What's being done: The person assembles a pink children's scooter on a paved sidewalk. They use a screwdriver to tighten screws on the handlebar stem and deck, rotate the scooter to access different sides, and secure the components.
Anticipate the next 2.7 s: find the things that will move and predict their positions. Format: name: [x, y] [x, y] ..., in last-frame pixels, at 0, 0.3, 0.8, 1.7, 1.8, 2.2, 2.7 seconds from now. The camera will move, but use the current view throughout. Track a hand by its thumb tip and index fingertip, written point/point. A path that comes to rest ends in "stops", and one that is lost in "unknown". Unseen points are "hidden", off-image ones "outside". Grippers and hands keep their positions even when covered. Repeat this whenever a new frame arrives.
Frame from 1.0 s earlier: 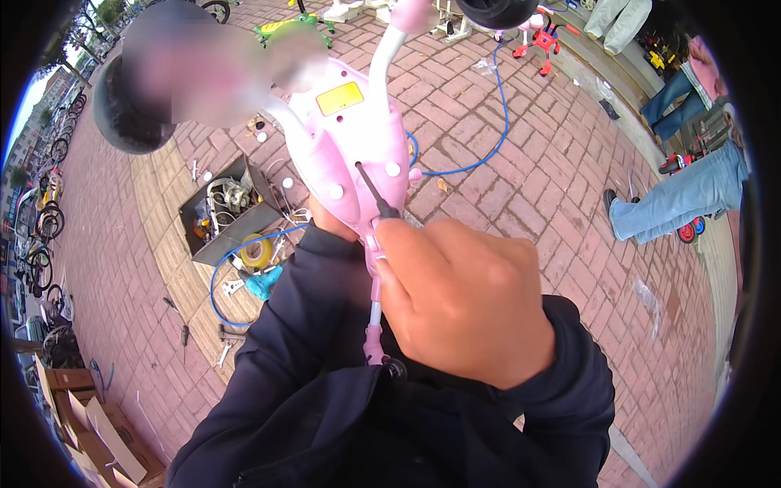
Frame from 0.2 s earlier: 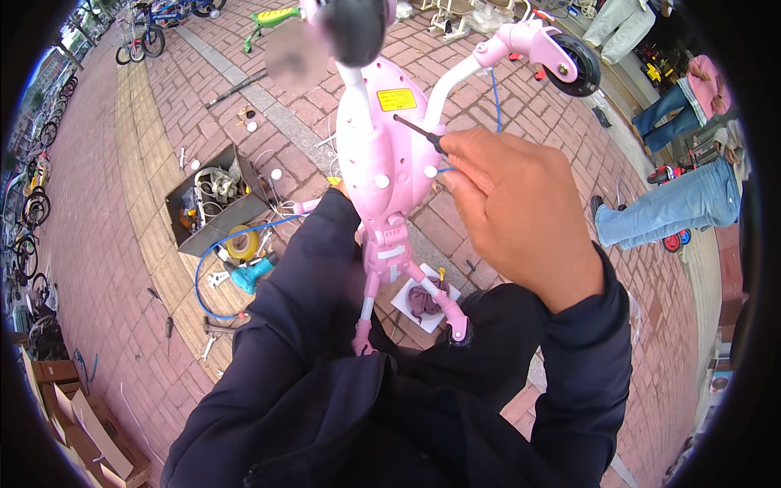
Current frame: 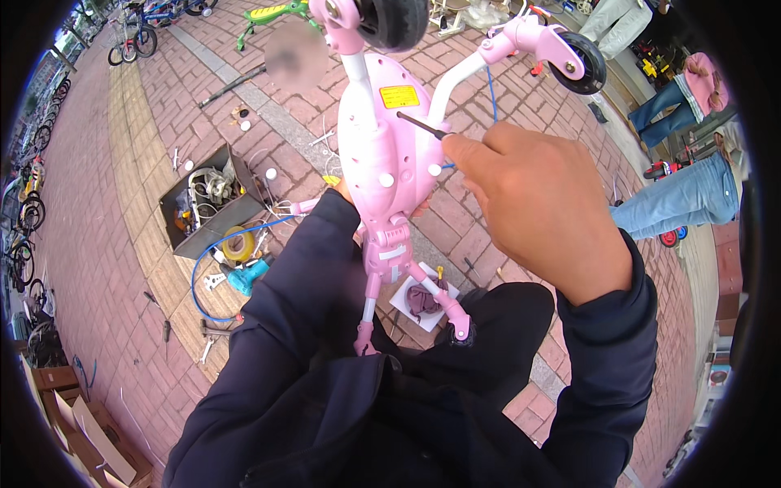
screwdriver with black shaft and orange handle: [444, 137] [451, 139] [457, 144] [434, 174] [430, 168] [436, 169] [444, 157]
left hand: [376, 107]/[426, 115] [379, 110]/[420, 112] [387, 120]/[420, 116] [424, 129]/[427, 121] [426, 129]/[430, 121] [419, 124]/[430, 120] [416, 123]/[431, 121]
right hand: [484, 184]/[471, 149] [461, 164]/[462, 133] [474, 156]/[484, 157] [451, 212]/[461, 174] [448, 214]/[459, 175] [458, 210]/[461, 172] [464, 200]/[458, 159]

